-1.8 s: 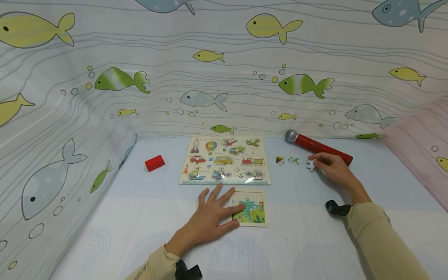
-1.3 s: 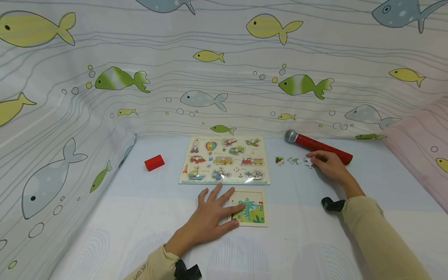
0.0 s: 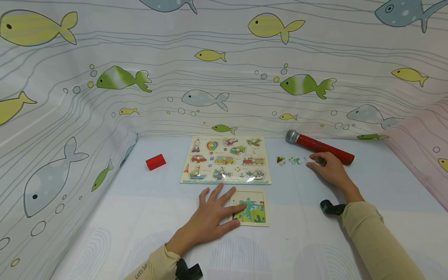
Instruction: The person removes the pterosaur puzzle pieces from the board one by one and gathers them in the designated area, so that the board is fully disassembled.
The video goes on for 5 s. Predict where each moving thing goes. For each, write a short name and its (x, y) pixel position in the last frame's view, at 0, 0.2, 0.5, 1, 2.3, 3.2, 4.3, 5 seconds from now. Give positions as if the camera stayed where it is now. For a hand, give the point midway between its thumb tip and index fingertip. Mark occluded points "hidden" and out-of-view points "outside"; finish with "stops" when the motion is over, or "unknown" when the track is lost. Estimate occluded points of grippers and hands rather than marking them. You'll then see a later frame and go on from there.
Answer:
right hand: (306, 161) (306, 161) (306, 160) (313, 156) (284, 166) (245, 192) (238, 202) (238, 203)

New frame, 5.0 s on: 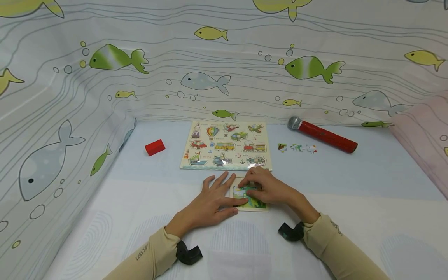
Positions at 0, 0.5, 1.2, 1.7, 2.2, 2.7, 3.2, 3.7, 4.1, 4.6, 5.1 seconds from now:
pale blue puzzle piece: (239, 192) (239, 192) (239, 192) (240, 192) (248, 184) (265, 171) (282, 160) stops
right hand: (238, 191) (238, 192) (238, 192) (238, 190) (246, 180) (264, 166) (281, 157) stops

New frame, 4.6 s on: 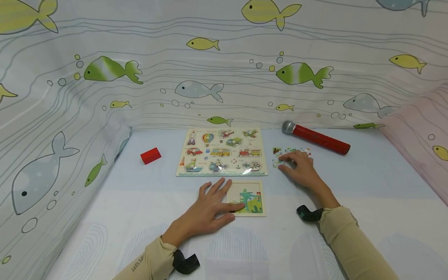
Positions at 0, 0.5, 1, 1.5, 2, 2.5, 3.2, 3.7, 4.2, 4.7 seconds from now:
right hand: (277, 164) (277, 163) (277, 161) (268, 164) (245, 184) (242, 197) (243, 197) (243, 195) (243, 195) (242, 191)

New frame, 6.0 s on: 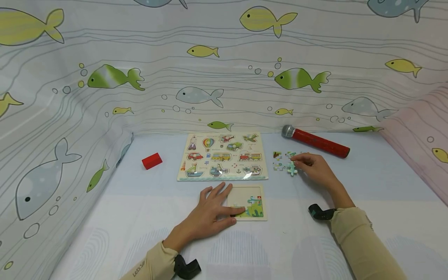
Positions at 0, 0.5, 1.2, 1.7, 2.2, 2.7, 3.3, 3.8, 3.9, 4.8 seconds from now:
right hand: (289, 162) (291, 162) (287, 169) (287, 167) (288, 165) (286, 164) (261, 179) (251, 198) (250, 200) (251, 205)

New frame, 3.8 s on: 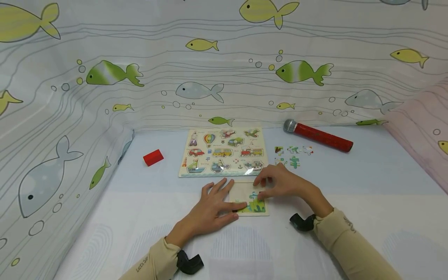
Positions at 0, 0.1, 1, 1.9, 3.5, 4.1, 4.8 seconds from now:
blue and green puzzle piece with red spot: (257, 196) (257, 197) (257, 196) (261, 187) (308, 162) stops
right hand: (253, 194) (252, 196) (252, 201) (258, 188) (306, 163) (305, 162) (304, 155)

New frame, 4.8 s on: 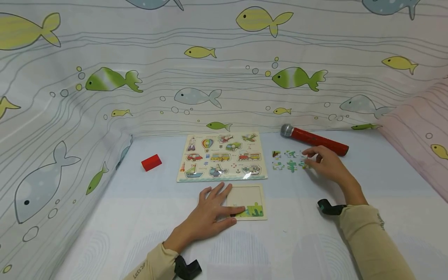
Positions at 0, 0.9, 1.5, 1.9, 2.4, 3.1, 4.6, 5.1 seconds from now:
green and yellow corner puzzle piece: (237, 214) (237, 214) (237, 214) (237, 214) (236, 206) (236, 206) (238, 204) (254, 191)
left hand: (236, 215) (237, 212) (237, 212) (234, 203) (229, 200) (230, 200) unknown
right hand: (301, 158) (254, 180) (240, 197) (238, 201) (233, 205) (233, 206) (234, 199) (250, 184)

